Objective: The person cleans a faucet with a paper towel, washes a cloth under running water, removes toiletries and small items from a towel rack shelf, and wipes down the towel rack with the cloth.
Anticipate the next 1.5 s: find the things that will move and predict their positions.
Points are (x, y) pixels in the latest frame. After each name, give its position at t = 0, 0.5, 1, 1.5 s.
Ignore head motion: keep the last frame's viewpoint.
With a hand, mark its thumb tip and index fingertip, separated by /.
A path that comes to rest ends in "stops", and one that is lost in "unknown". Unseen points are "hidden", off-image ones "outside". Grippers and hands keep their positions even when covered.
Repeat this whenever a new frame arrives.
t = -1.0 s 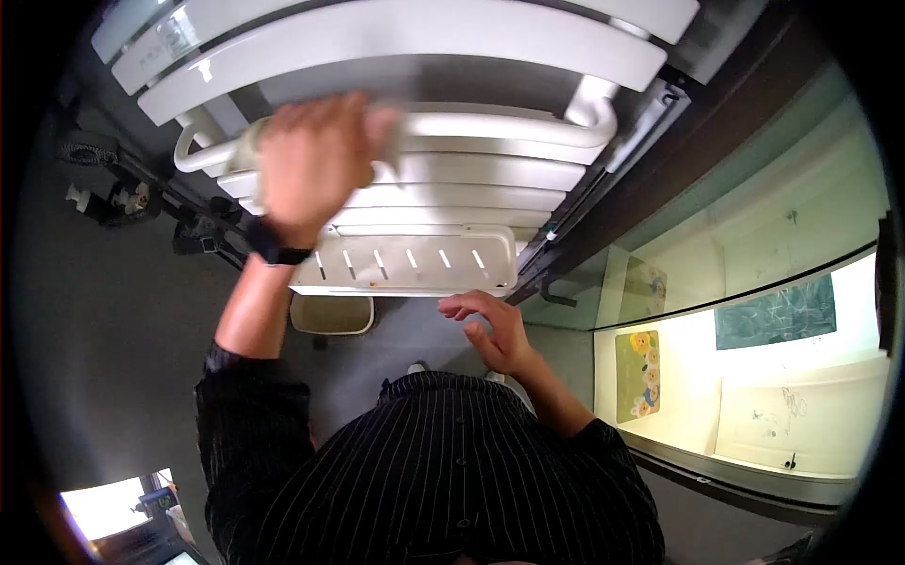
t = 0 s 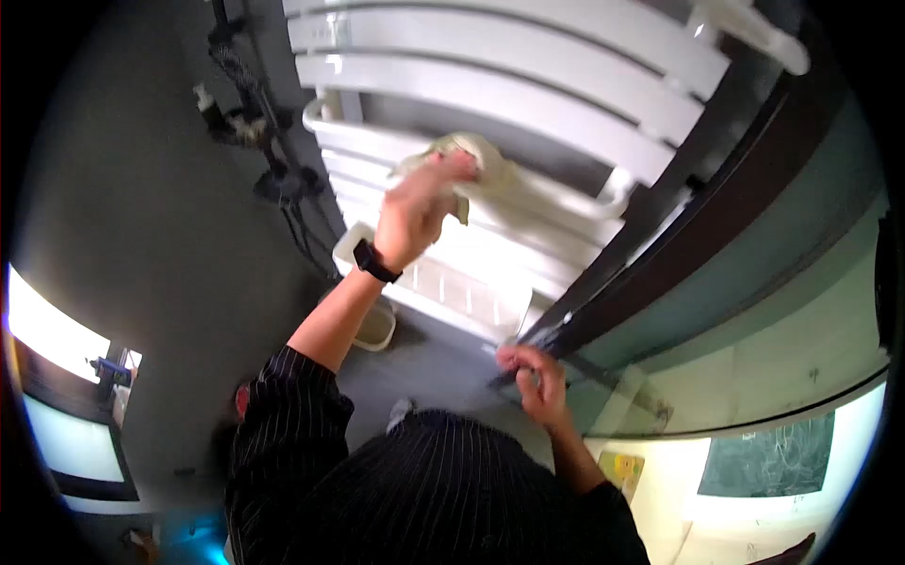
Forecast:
pale yellow-green cleaning cloth: (458, 162) (321, 281) (304, 167) (349, 192)
left hand: (448, 190)/(462, 170) (296, 267)/(318, 256) (329, 175)/(313, 156) (343, 210)/(352, 202)
right hand: (518, 368)/(508, 350) (459, 327)/(460, 316) (434, 317)/(435, 301) (454, 327)/(454, 311)

